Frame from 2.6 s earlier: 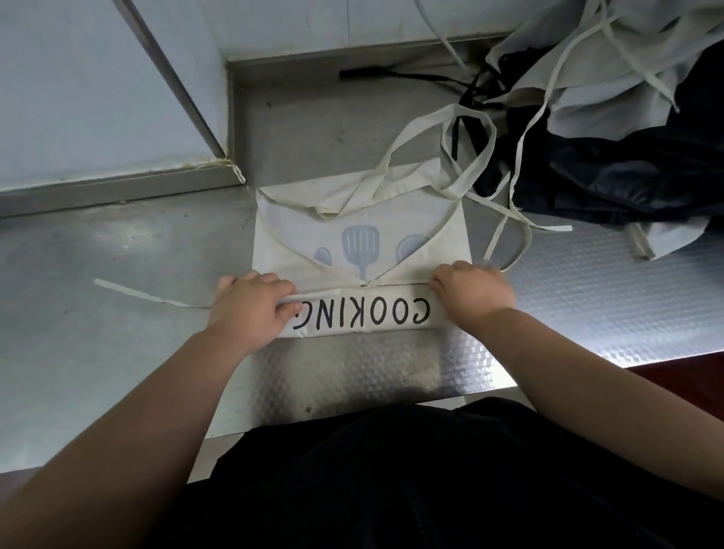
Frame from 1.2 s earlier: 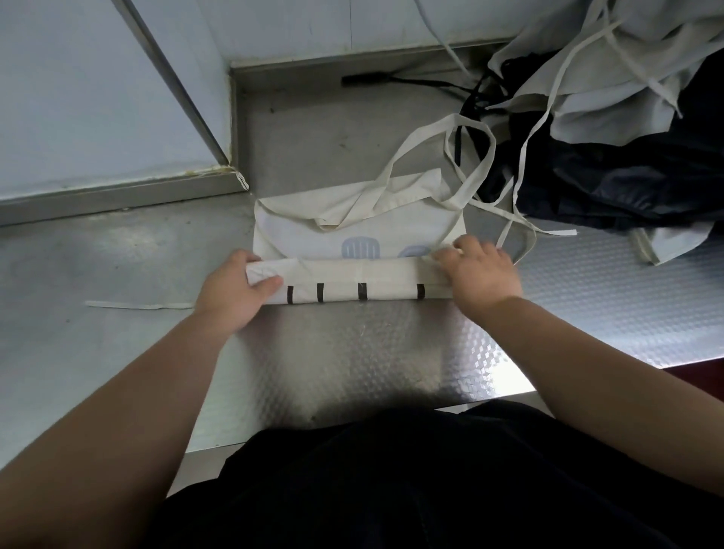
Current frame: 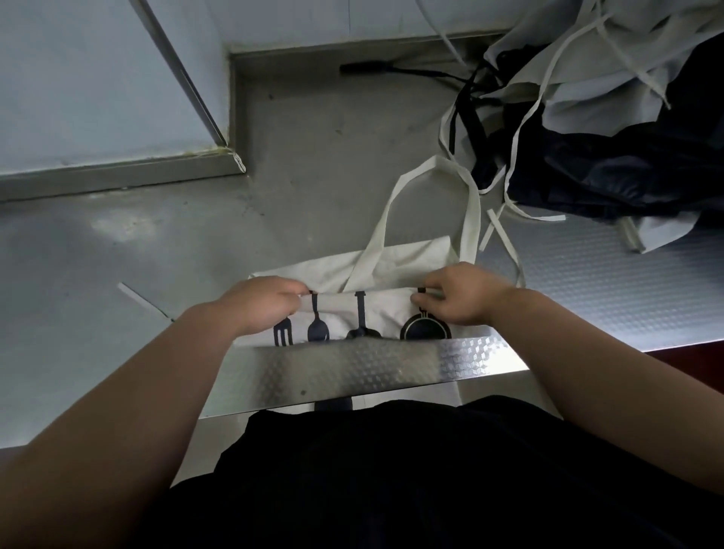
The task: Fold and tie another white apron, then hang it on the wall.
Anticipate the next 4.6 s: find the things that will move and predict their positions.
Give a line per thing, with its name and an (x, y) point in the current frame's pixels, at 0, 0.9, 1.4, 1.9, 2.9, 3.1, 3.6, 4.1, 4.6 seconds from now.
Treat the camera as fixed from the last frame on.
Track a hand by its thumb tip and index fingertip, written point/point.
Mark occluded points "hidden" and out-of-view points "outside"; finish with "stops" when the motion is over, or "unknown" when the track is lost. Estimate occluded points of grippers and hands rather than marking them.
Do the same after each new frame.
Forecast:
white apron with cooking print: (362, 300) (357, 273) (356, 272) (362, 279) (360, 278) (363, 275) (362, 272) (369, 286) (360, 284)
left hand: (299, 302)/(315, 308) (281, 250)/(287, 214) (302, 250)/(311, 228) (342, 324)/(347, 298) (326, 301)/(334, 285) (321, 268)/(316, 261) (334, 285)/(331, 270) (337, 269)/(315, 233) (290, 274)/(240, 288)
right hand: (412, 293)/(422, 303) (418, 239)/(418, 209) (397, 256)/(409, 260) (391, 342)/(392, 298) (391, 299)/(409, 288) (408, 270)/(411, 258) (396, 278)/(414, 267) (391, 299)/(413, 259) (405, 299)/(383, 262)

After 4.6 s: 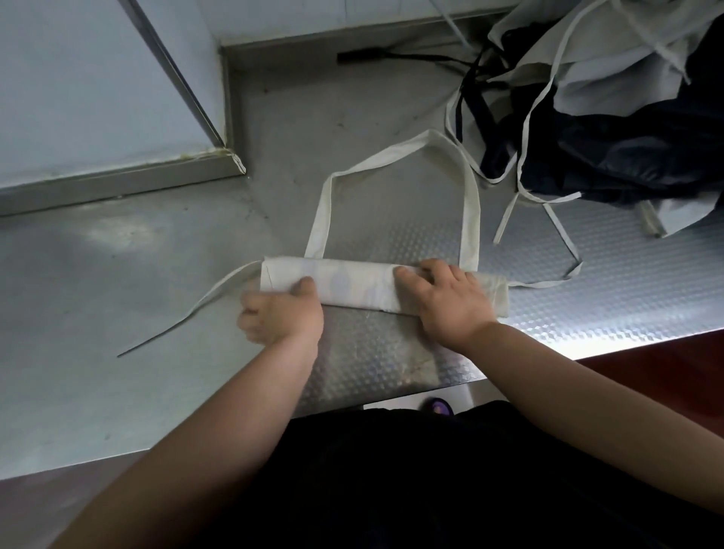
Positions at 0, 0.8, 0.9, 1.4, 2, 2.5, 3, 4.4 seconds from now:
white apron with cooking print: (373, 285) (413, 290) (415, 290) (398, 281) (396, 282) (391, 281) (398, 281) (396, 284)
left hand: (300, 278)/(249, 296) (346, 298)/(351, 279) (343, 299)/(351, 280) (349, 298)/(363, 269) (383, 294)/(387, 281) (386, 256)/(384, 267) (396, 256)/(409, 252) (376, 261)/(382, 256)
right hand: (422, 298)/(396, 261) (448, 284)/(501, 264) (454, 283)/(516, 279) (438, 289)/(431, 259) (394, 293)/(389, 259) (390, 276)/(392, 281) (397, 266)/(407, 288) (414, 268)/(419, 275)

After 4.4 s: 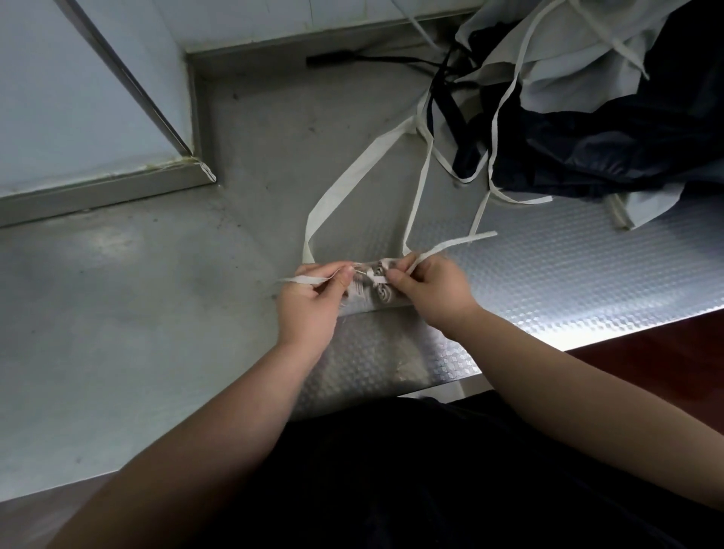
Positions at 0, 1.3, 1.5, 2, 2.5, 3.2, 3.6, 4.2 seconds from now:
white apron with cooking print: (371, 288) (371, 290) (367, 283) (363, 270) (360, 256) (366, 264) (369, 263) (359, 261)
left hand: (349, 265)/(355, 260) (328, 303)/(333, 293) (346, 327)/(334, 293) (313, 247)/(317, 273) (360, 248)/(307, 243) (346, 260)/(328, 252) (349, 241)/(342, 230) (341, 262)/(352, 252)
right hand: (388, 270)/(393, 277) (412, 305)/(407, 294) (406, 300)/(403, 281) (401, 275)/(413, 268) (379, 243)/(388, 253) (375, 239)/(404, 261) (373, 247)/(390, 244) (372, 257)/(369, 244)

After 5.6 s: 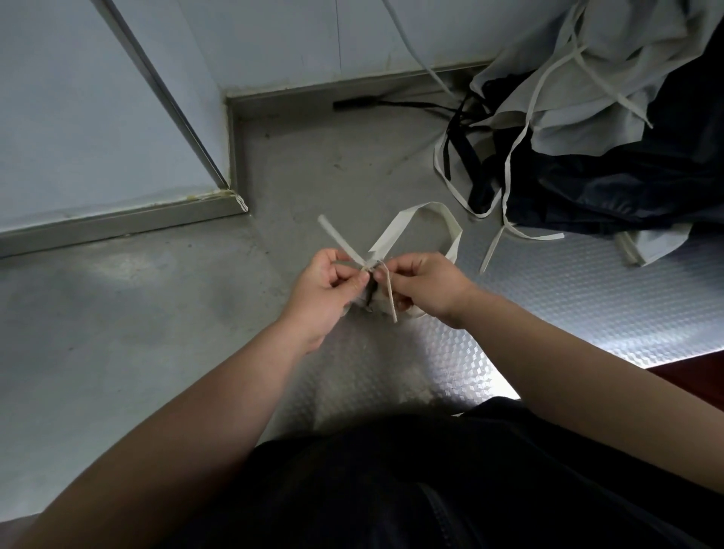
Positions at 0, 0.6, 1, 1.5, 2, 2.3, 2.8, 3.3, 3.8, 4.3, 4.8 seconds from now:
white apron with cooking print: (377, 291) (376, 293) (368, 291) (373, 294) (370, 294) (376, 292) (375, 288) (372, 264) (377, 283) (377, 296) (374, 300)
left hand: (363, 274)/(356, 260) (370, 271)/(369, 271) (366, 269)/(364, 269) (369, 271)/(367, 275) (364, 261)/(367, 268) (367, 260)/(368, 267) (357, 261)/(360, 269) (338, 248)/(335, 249) (348, 248)/(357, 256) (371, 253)/(377, 263) (372, 269)/(366, 285)
right hand: (370, 271)/(371, 282) (378, 247)/(383, 278) (370, 279)/(358, 281) (388, 283)/(372, 287) (373, 261)/(375, 278) (378, 259)/(390, 290) (391, 266)/(407, 280) (407, 243)/(421, 255) (379, 255)/(379, 252) (382, 255)/(400, 281) (373, 263)/(379, 269)

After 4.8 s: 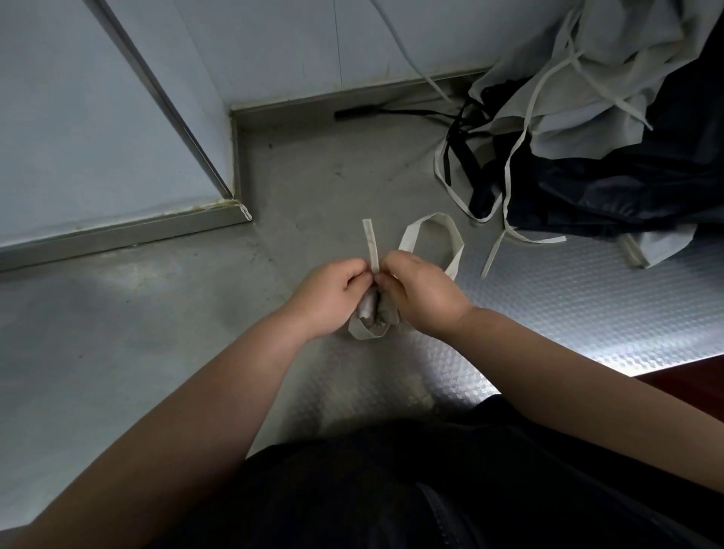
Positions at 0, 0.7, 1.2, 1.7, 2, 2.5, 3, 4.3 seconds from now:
white apron with cooking print: (376, 306) (382, 309) (359, 298) (350, 279) (284, 285) (315, 290) (261, 268) outside
left hand: (374, 275)/(368, 291) (377, 291)/(376, 280) (349, 304)/(349, 298) (370, 303)/(363, 277) (370, 338)/(315, 295) (163, 253)/(179, 234) outside unknown
right hand: (375, 269)/(381, 275) (378, 285)/(379, 301) (399, 289)/(408, 299) (399, 341)/(413, 260) (421, 311)/(407, 300) (377, 240)/(370, 250) (70, 88)/(52, 88) unknown

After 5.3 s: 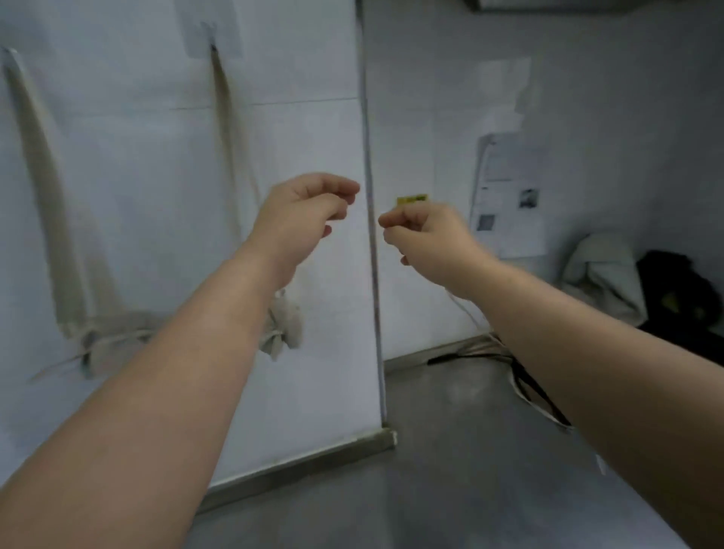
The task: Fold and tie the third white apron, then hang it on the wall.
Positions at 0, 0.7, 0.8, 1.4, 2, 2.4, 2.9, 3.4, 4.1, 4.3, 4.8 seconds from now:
white apron: (605, 277) (605, 277) (605, 277) (613, 322) (666, 337) (645, 404) (680, 404) (622, 411) outside outside (600, 543)
left hand: (356, 208)/(373, 189) outside outside (716, 282)/(673, 277) outside (719, 300)/(672, 278) outside (704, 326)/(689, 353) outside outside (688, 485)/outside
right hand: (399, 228)/(386, 221) outside outside outside/(718, 292) outside outside outside outside outside outside outside

